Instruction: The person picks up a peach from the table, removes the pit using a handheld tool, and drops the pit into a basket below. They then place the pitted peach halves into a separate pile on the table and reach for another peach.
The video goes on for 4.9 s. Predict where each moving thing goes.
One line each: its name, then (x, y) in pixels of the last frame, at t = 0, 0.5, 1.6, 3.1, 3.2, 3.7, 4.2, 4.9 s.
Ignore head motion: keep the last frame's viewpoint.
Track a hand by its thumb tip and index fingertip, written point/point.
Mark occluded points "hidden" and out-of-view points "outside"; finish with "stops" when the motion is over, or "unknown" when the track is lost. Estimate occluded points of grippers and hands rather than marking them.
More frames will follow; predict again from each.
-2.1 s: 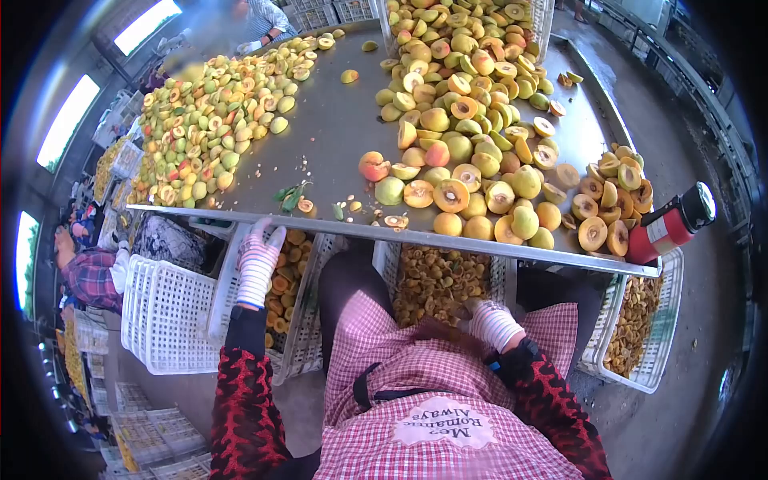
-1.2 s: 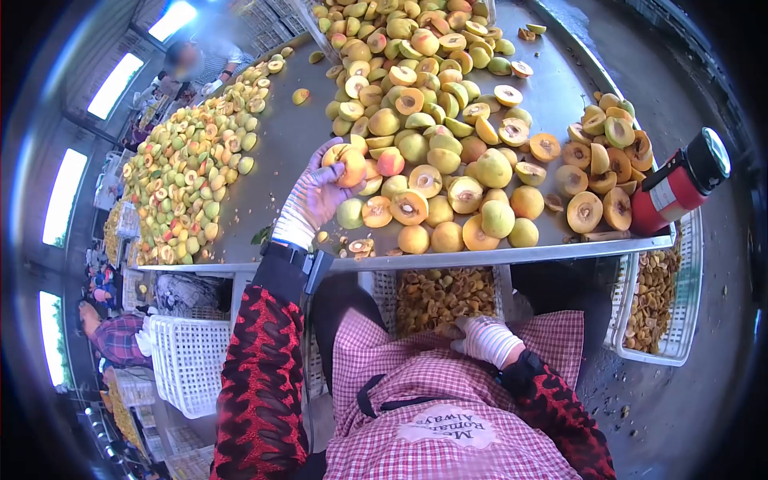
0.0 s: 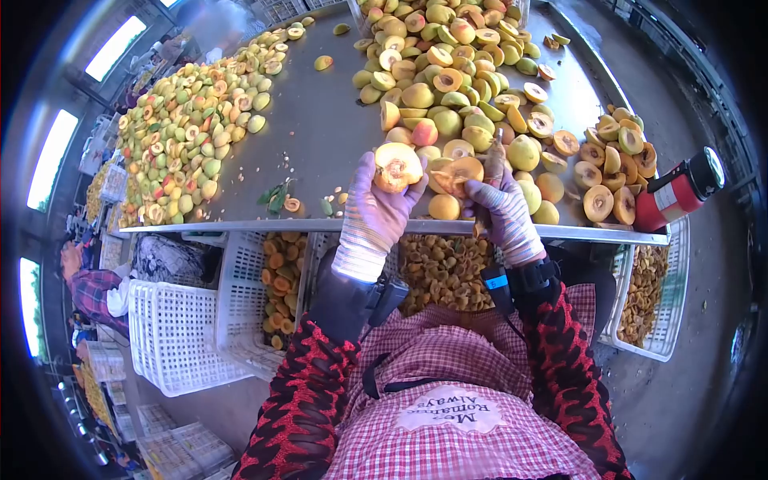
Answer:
wooden-handled pitting tool: (493, 172) (380, 231) (406, 278) (441, 266) (453, 277) (463, 274) (481, 280) (468, 224)
red-blushed peach half: (396, 167) (357, 203) (399, 241) (411, 214) (404, 214) (428, 239) hidden hidden
red-blushed peach half: (458, 175) hidden hidden hidden hidden hidden (403, 203) (403, 203)
left hand: (360, 151)/(392, 143) (321, 179)/(348, 160) (382, 201)/(412, 211) (411, 200)/(417, 180) (386, 195)/(402, 179) (414, 220)/(420, 207) (363, 193)/(358, 168) (414, 139)/(448, 139)
right hand: (468, 189)/(470, 169) (376, 251)/(388, 231) (414, 299)/(414, 315) (438, 294)/(449, 281) (454, 297)/(468, 284) (480, 291)/(480, 280) (477, 295)/(483, 287) (465, 258)/(480, 242)

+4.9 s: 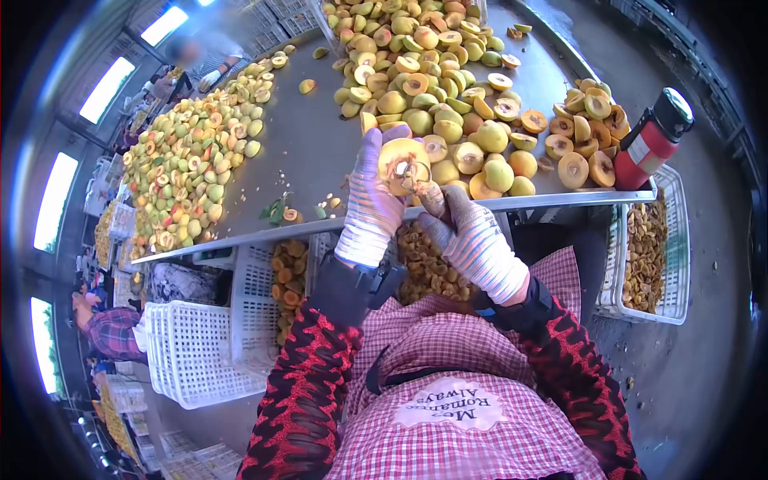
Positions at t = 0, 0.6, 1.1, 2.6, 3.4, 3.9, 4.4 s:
wooden-handled pitting tool: (427, 194) (401, 221) (406, 230) (408, 248) (384, 249) (442, 271) (446, 279)
yellow peach half: (403, 164) (390, 188) (405, 197) (412, 214) (360, 218) (333, 217) (342, 220)
left hand: (369, 131)/(404, 129) (360, 158)/(390, 151) (396, 160)/(408, 165) (391, 161)/(433, 177) (330, 180)/(364, 184) (302, 197)/(328, 189) (304, 197)/(335, 187)
right hand: (429, 224)/(442, 209) (391, 250)/(402, 234) (397, 255)/(403, 257) (402, 275)/(413, 294) (379, 281)/(395, 278) (446, 280)/(454, 272) (446, 288)/(455, 279)

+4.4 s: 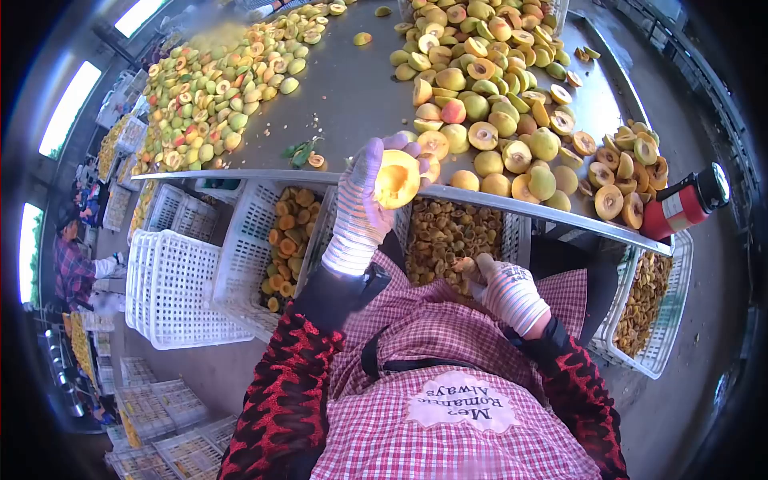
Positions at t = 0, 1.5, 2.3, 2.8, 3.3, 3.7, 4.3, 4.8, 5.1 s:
wooden-handled pitting tool: (470, 270) (420, 230) (374, 229) (450, 249) (467, 276) (474, 259) (441, 200) (443, 230) (451, 212)
orange-fleshed peach half: (432, 145) (350, 188) (340, 205) (345, 224) hidden hidden hidden hidden hidden
pale green peach half: (406, 143) (406, 143) (406, 143) (406, 143) (406, 143) (398, 122) (436, 165) (432, 207) (435, 188)
left hand: (362, 142)/(394, 142) (330, 159)/(357, 158) (343, 163)/(356, 173) (343, 174)/(376, 183) (387, 125)/(381, 125) (401, 101)/(410, 108) (404, 129)/(425, 124) (439, 166)/(452, 177) (411, 150)/(444, 152)
right hand: (468, 279)/(480, 272) (412, 254)/(427, 244) (361, 243)/(372, 237) (454, 260)/(448, 277) (463, 285)/(466, 269) (471, 269)/(477, 265) (428, 224)/(440, 204) (429, 240)/(439, 230) (439, 233)/(444, 233)

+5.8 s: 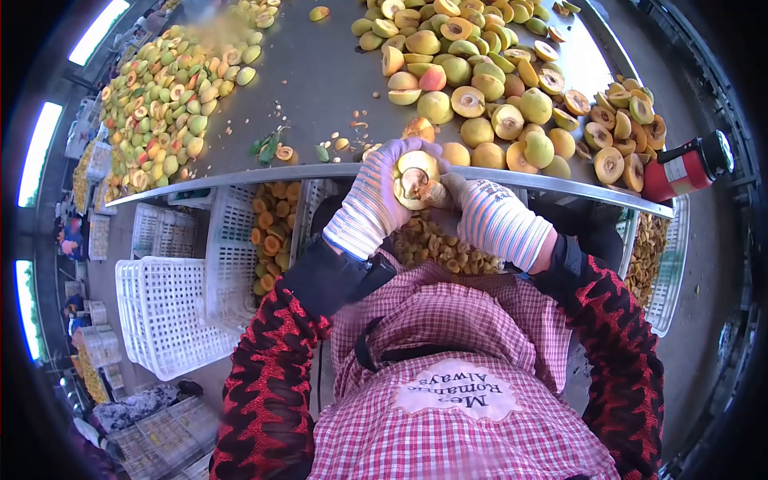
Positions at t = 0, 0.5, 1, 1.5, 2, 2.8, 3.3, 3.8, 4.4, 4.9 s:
wooden-handled pitting tool: (436, 192) (437, 237) (440, 255) (424, 240) (411, 214) (334, 288) (411, 262) (488, 230) (499, 256) (488, 252)
pale green peach half: (415, 179) (412, 214) (429, 234) (421, 214) (408, 186) (262, 329) (379, 198) (358, 177) (458, 204) (399, 226)
left hand: (426, 156)/(437, 152) (429, 187)/(443, 197) (450, 197)/(458, 206) (448, 180)/(449, 190) (413, 144)/(430, 156) (229, 293)/(256, 299) (337, 141)/(376, 141) (360, 168)/(361, 139) (408, 163)/(468, 154) (311, 193)/(394, 178)
right hand: (439, 213)/(445, 189) (430, 263)/(429, 255) (432, 275)/(429, 286) (413, 253)/(419, 264) (400, 231)/(412, 254) (334, 302)/(341, 296) (412, 289)/(414, 274) (476, 263)/(490, 246) (492, 257)/(496, 246) (481, 262)/(487, 252)

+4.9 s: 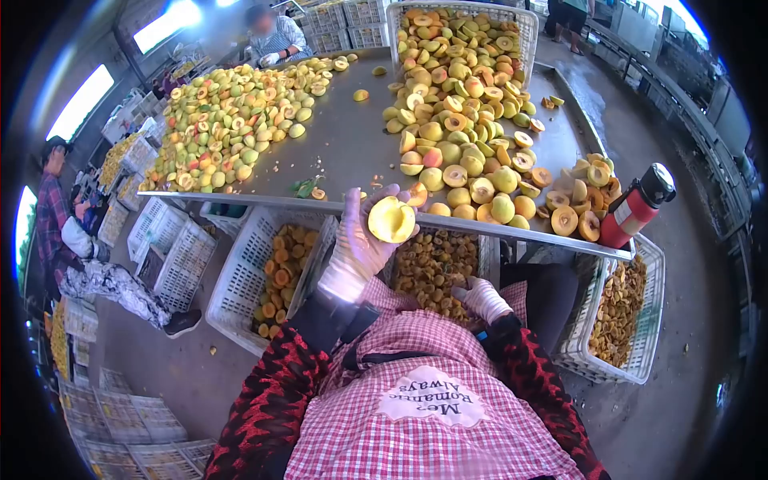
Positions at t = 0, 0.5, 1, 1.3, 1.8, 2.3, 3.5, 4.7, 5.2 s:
wooden-handled pitting tool: (460, 286) (403, 244) (431, 264) (435, 272) (439, 250) (418, 198) (420, 220) (419, 231) (448, 260)
pale green peach half: (391, 220) (366, 213) hidden hidden hidden hidden hidden hidden hidden
yellow peach half: (407, 142) (407, 142) (407, 142) (407, 142) (395, 132) (408, 172) (413, 205) (358, 196) (383, 194)
left hand: (348, 189)/(392, 191) (343, 195)/(364, 188) (297, 205)/(288, 193) (400, 143)/(403, 131) (401, 126)/(400, 123) (381, 144)/(406, 148) (405, 174)/(422, 188) (344, 169)/(357, 176) (372, 167)/(383, 175)
right hand: (452, 290)/(459, 288) (402, 267)/(404, 250) (428, 282)/(438, 272) (436, 282)/(444, 278) (441, 263)/(438, 255) (407, 208)/(419, 204) (423, 226)/(413, 248) (415, 247)/(421, 245) (445, 269)/(452, 270)

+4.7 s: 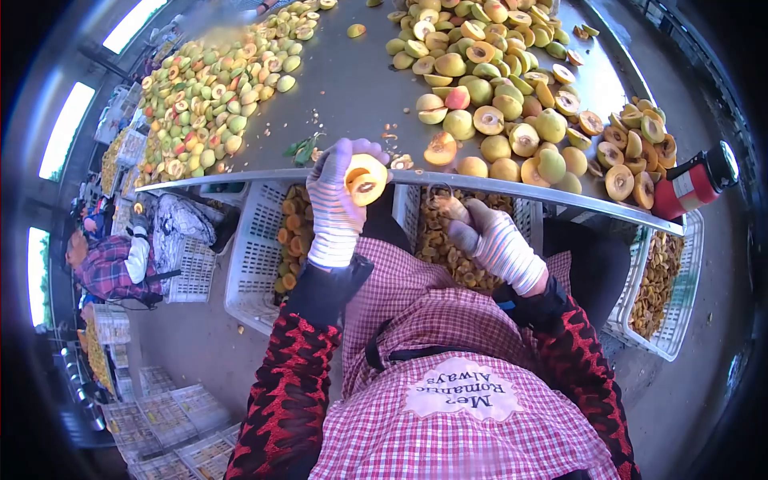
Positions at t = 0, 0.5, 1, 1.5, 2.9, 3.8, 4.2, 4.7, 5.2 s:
wooden-handled pitting tool: (454, 210) (489, 238) (470, 191) (523, 211) (529, 225) (469, 167) (450, 177) (461, 210) (445, 229)
yellow peach half: (365, 179) (399, 172) (443, 189) hidden hidden hidden hidden hidden hidden
pinkish-yellow peach half: (430, 103) (430, 103) (430, 103) (430, 103) (430, 103) (429, 110) (434, 146) (447, 191) (442, 198)
left hand: (338, 142)/(359, 145) (380, 134)/(398, 141) (444, 166)/(445, 165) (227, 214)/(228, 215) (424, 76)/(431, 73) (405, 75)/(435, 84) (402, 111)/(434, 106) (465, 162)/(476, 155) (437, 136)/(459, 183)
right hand: (450, 234)/(457, 226) (487, 252)/(494, 249) (448, 214)/(443, 203) (503, 227)/(506, 219) (517, 241)/(523, 233) (469, 193)/(468, 179) (444, 203)/(458, 160) (457, 228)/(465, 209) (449, 238)/(440, 254)

